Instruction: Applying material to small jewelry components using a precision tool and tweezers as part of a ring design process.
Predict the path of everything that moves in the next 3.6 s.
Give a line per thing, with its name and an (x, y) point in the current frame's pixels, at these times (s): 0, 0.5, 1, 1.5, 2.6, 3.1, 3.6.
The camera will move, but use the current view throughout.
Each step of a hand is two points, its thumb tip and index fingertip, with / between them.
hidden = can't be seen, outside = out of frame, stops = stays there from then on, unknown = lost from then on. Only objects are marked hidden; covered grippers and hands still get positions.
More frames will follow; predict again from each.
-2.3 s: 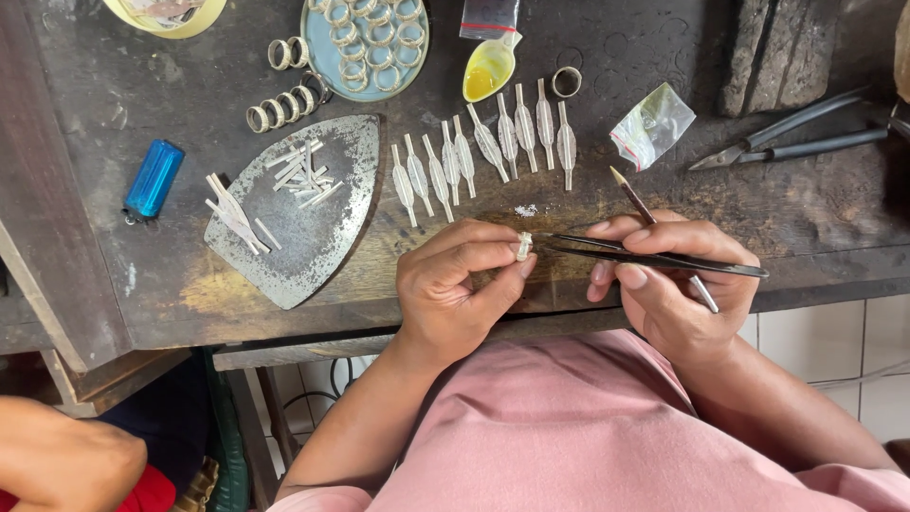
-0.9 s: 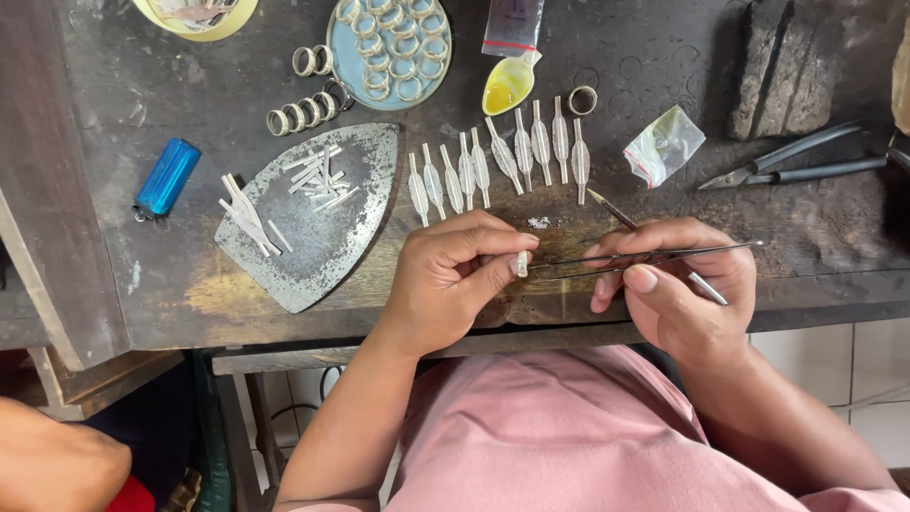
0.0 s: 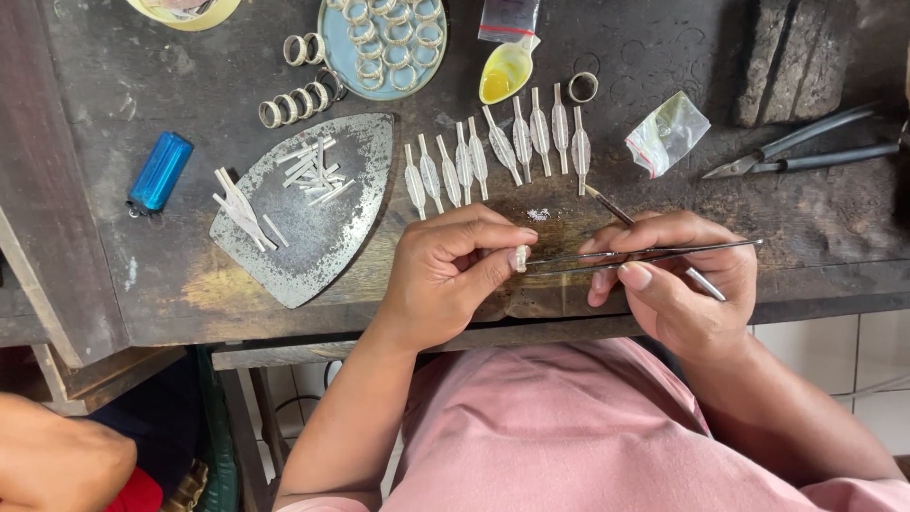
silver filigree ring: (520, 257) (516, 250) (549, 141) (531, 119) (503, 110) (510, 129) (514, 136)
dark metal tweezers: (643, 255) (806, 188) (668, 34) (651, 46) (629, 36) stops
thin brown-handled brush: (655, 243) (804, 176) (699, 30) (697, 37) hidden hidden (726, 100)
left hand: (523, 250)/(534, 242) (517, 245)/(523, 233) (543, 149)/(541, 134) (523, 128)/(522, 114) (486, 121)/(500, 109) (483, 151)/(510, 136) (502, 151)/(508, 135)
right hand: (631, 275)/(618, 243) (773, 196)/(754, 174) (664, 70)/(701, 50) (651, 70)/(663, 26) unknown

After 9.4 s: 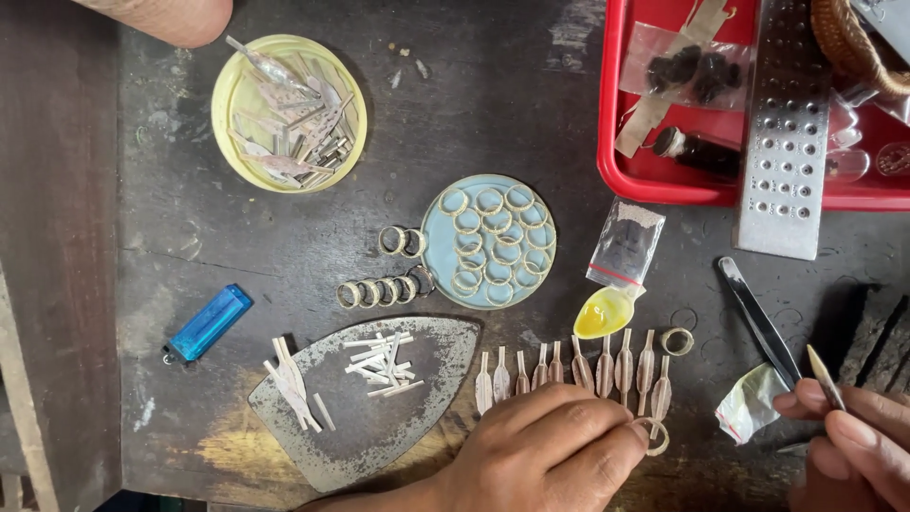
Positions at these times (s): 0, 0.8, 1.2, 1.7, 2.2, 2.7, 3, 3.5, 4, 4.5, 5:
silver filigree ring: (650, 435) (661, 457) (647, 458) (648, 456) (654, 479) (605, 490) outside outside outside outside outside
thin brown-handled brush: (862, 450) outside outside outside outside outside (764, 386) (723, 337) (712, 329) (715, 333) (768, 394)
left hand: (623, 438)/(640, 446) (649, 469)/(651, 469) (636, 467)/(639, 471) (639, 466)/(637, 471) (641, 483)/(644, 487) (598, 509)/(594, 480) outside outside outside outside outside

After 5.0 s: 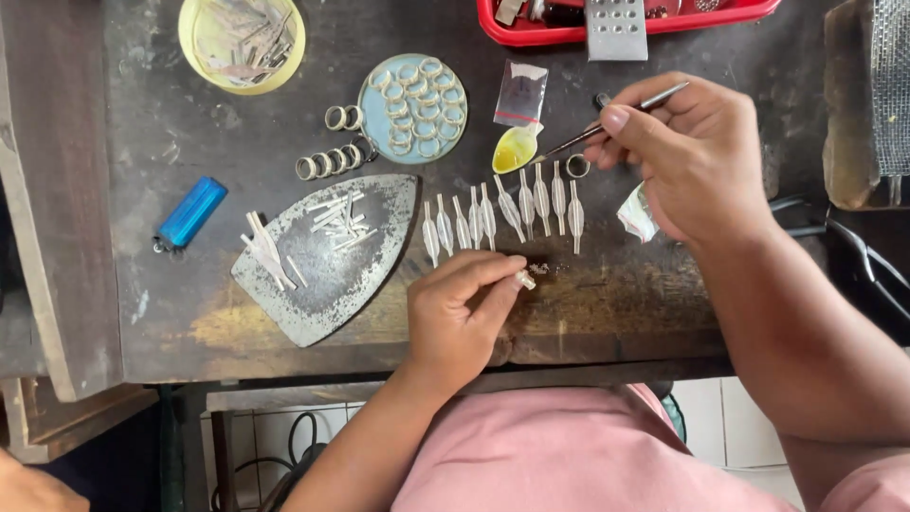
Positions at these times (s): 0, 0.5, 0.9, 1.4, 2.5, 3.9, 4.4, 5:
silver filigree ring: (525, 279) (541, 316) (544, 322) (534, 312) (546, 307) (534, 284) (539, 279) (528, 265)
thin brown-handled brush: (609, 124) (634, 288) (624, 296) (632, 295) (624, 298) (580, 110) (575, 113) (591, 108)
left hand: (519, 279)/(523, 265) (535, 306)/(540, 305) (538, 309)/(545, 313) (530, 306)/(537, 299) (535, 305)/(544, 307) (529, 291)/(528, 286) (535, 285)/(532, 274) (526, 271)/(523, 265)
right hand: (603, 116)/(610, 113) (641, 284)/(641, 283) (634, 293)/(630, 288) (642, 290)/(641, 286) (635, 294)/(627, 286) (577, 104)/(574, 107) (570, 113)/(572, 111) (588, 97)/(587, 103)

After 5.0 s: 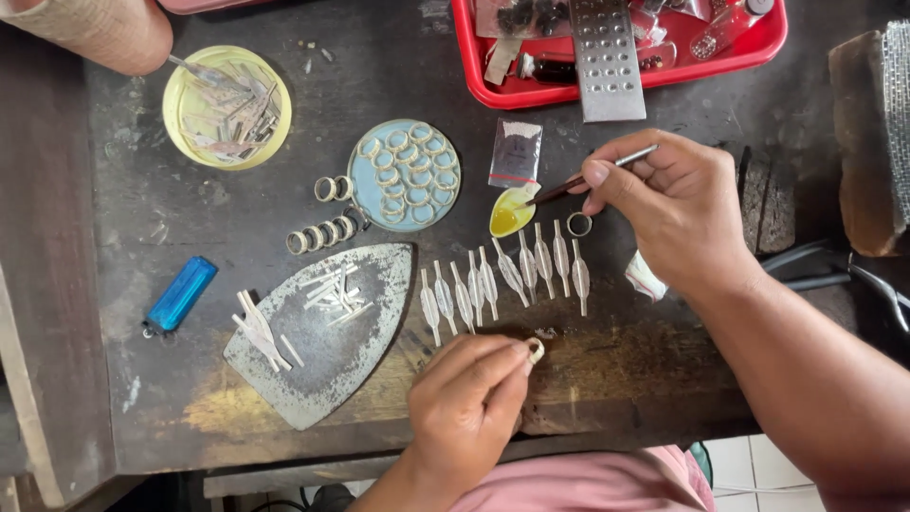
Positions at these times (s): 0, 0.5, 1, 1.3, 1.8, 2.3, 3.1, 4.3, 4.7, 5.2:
silver filigree ring: (533, 350) (537, 355) (545, 357) (546, 358) (548, 356) (548, 359) (536, 348) (527, 346) (514, 346) (528, 349)
thin brown-handled brush: (590, 175) (641, 333) (633, 346) (636, 344) (632, 348) (640, 345) (581, 177) (581, 180) (656, 197) (660, 361)
right hand: (586, 165)/(585, 169) (655, 330)/(646, 320) (647, 345)/(640, 334) (648, 341)/(641, 332) (643, 345)/(637, 336) (655, 340)/(647, 329) (580, 172)/(574, 174) (578, 171)/(575, 178) (665, 191)/(665, 181) (688, 362)/(684, 353)

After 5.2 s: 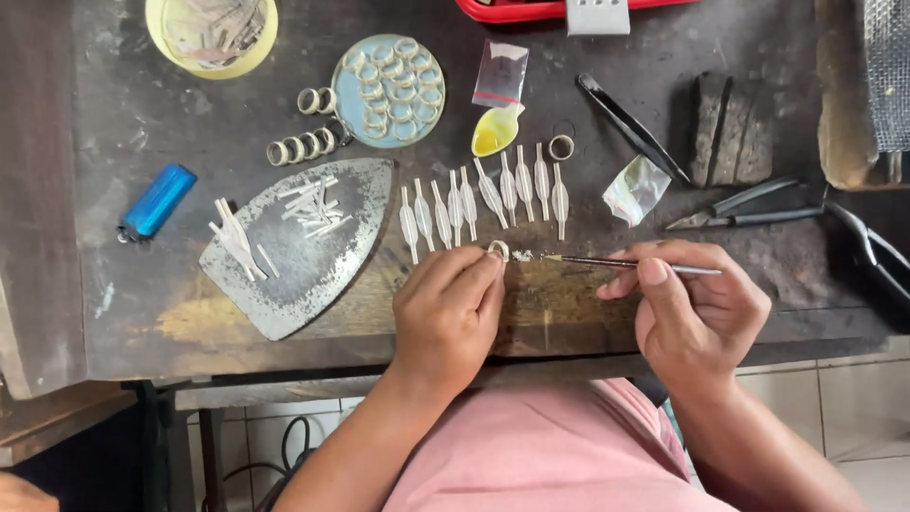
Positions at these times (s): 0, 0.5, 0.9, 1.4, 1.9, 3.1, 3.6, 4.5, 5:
silver filigree ring: (498, 252) (504, 252) (506, 250) (506, 251) (497, 250) (502, 247) (500, 264) (511, 275) (519, 273)
thin brown-handled brush: (626, 263) (598, 274) (593, 271) (593, 274) (621, 256) (603, 243) (595, 249) (611, 258) (607, 265)
left hand: (498, 259)/(497, 265) (496, 260)/(503, 260) (497, 259)/(502, 262) (499, 258)/(504, 260) (498, 257)/(498, 262) (501, 256)/(499, 260) (504, 278)/(502, 281) (519, 285)/(519, 286) (521, 282)/(523, 289)
right hand: (652, 259)/(649, 256) (601, 271)/(604, 268) (588, 271)/(594, 267) (589, 275)/(599, 272) (637, 258)/(627, 249) (617, 238)/(613, 236) (613, 249)/(602, 246) (642, 251)/(631, 251) (630, 263)/(625, 252)

